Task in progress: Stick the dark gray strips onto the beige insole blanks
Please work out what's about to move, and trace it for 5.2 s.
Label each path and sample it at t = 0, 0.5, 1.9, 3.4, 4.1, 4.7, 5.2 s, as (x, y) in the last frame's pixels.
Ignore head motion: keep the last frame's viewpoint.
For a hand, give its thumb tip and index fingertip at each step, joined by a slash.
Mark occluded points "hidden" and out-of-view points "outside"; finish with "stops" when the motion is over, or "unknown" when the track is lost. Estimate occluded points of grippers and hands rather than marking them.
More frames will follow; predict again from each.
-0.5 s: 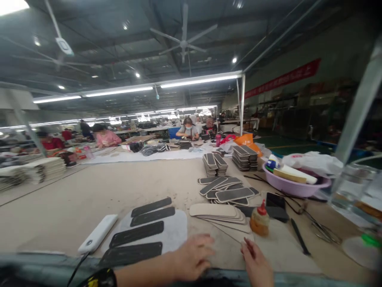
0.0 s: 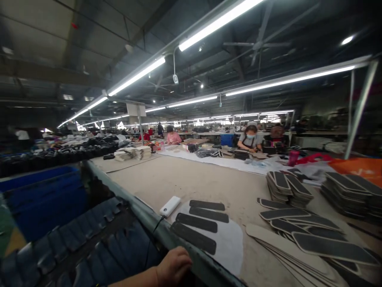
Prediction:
beige insole blank: (278, 242) (278, 242) hidden hidden (261, 269) stops
left hand: (190, 268)/(194, 268) (211, 276)/(215, 277) (222, 273)/(219, 271) (229, 254)/(232, 257) (213, 254)/(212, 255) (210, 255)/(210, 256) (210, 254)/(210, 256)

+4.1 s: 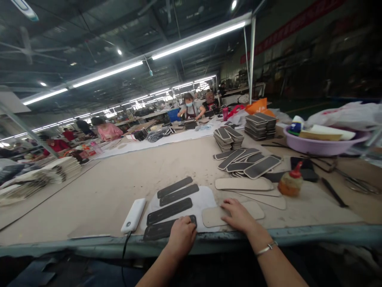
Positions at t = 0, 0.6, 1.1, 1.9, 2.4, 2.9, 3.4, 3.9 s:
dark gray strip: (166, 229) (166, 229) (166, 229) (163, 228) (185, 203) (205, 182) (209, 189) (209, 194)
left hand: (194, 232)/(193, 234) (192, 233)/(192, 234) (191, 233)/(192, 234) (189, 229)/(191, 232) (174, 189)/(172, 188) (184, 182)/(182, 182) (185, 189)/(184, 188) (183, 199)/(181, 197)
right hand: (223, 218)/(220, 208) (228, 216)/(222, 206) (229, 214)/(223, 205) (229, 211)/(223, 204) (223, 205)/(220, 203) (228, 200)/(224, 205) (229, 201)/(227, 201) (233, 200)/(231, 196)

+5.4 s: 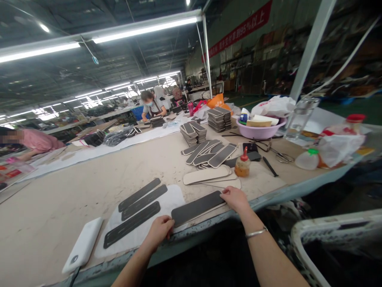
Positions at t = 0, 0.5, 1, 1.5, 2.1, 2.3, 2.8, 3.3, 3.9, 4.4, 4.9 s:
left hand: (174, 220)/(173, 227) (175, 218)/(173, 229) (174, 215)/(172, 221) (174, 215)/(175, 212) (173, 214)/(174, 211) (173, 213)/(174, 211) (172, 213)/(173, 210) (173, 219)/(176, 215) (173, 216)/(176, 215) (171, 212)/(172, 211) (173, 209)/(175, 207)

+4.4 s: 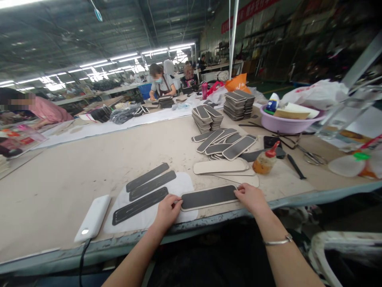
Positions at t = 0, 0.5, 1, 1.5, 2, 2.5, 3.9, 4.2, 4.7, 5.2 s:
left hand: (181, 202)/(182, 201) (182, 198)/(184, 196) (182, 198)/(185, 195) (182, 199)/(184, 197) (182, 199)/(184, 197) (182, 200)/(184, 197) (181, 198)/(178, 192) (187, 204)/(190, 199) (184, 204)/(187, 201) (184, 204)/(187, 202)
right hand: (237, 192)/(238, 191) (237, 191)/(238, 192) (238, 191)/(238, 191) (239, 191)/(238, 190) (245, 188)/(244, 183) (196, 218)/(198, 195) (241, 181)/(236, 186) (243, 178)/(236, 181) stops

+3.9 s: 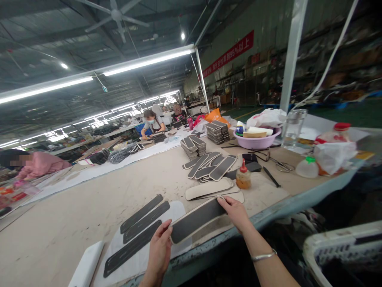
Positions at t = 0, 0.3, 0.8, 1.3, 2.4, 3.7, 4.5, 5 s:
dark gray strip: (197, 220) (199, 221) (199, 223) (198, 224) (195, 162) (224, 168) stops
beige insole blank: (198, 222) (200, 222) (199, 224) (199, 225) (196, 163) (224, 169) stops
beige insole blank: (209, 188) (209, 188) (209, 188) (209, 188) (209, 188) (200, 191) (202, 226) (196, 239)
left hand: (171, 227)/(170, 221) (177, 232)/(180, 226) (175, 233)/(179, 229) (176, 233)/(179, 231) (179, 157)/(182, 157) (196, 198)/(194, 192) (191, 249)/(191, 231) (103, 273)/(107, 271)
right hand: (221, 199)/(219, 204) (220, 196)/(218, 200) (220, 194)/(220, 203) (219, 195)/(217, 201) (213, 201)/(212, 208) (209, 208)/(206, 204) (221, 206)/(219, 199) (213, 209)/(213, 205)

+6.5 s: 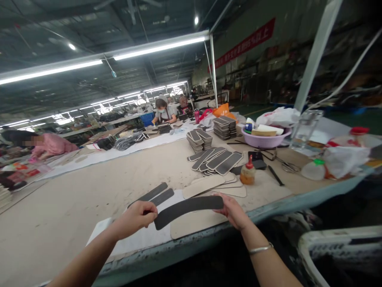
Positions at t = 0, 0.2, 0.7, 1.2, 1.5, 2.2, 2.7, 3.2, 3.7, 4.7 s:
dark gray strip: (189, 206) (191, 204) (198, 212) (198, 219) (199, 219) (198, 220) (200, 222) (188, 195) (184, 181) (181, 173)
beige insole blank: (198, 222) (198, 222) (198, 222) (198, 222) (198, 222) (198, 222) (200, 224) (187, 196) (182, 181) (180, 173)
left hand: (155, 216)/(155, 221) (159, 213)/(160, 219) (174, 211)/(170, 218) (174, 218)/(172, 224) (176, 222)/(173, 226) (175, 223)/(173, 226) (174, 226)/(171, 225) (166, 192)/(165, 189) (169, 181)/(175, 182) (168, 181)/(172, 180)
right hand: (219, 194)/(213, 196) (224, 191)/(217, 195) (224, 204)/(226, 207) (224, 211)/(227, 212) (223, 211)/(227, 213) (224, 212)/(227, 211) (225, 212)/(227, 209) (215, 193)/(217, 196) (205, 176)/(209, 176) (199, 166)/(201, 165)

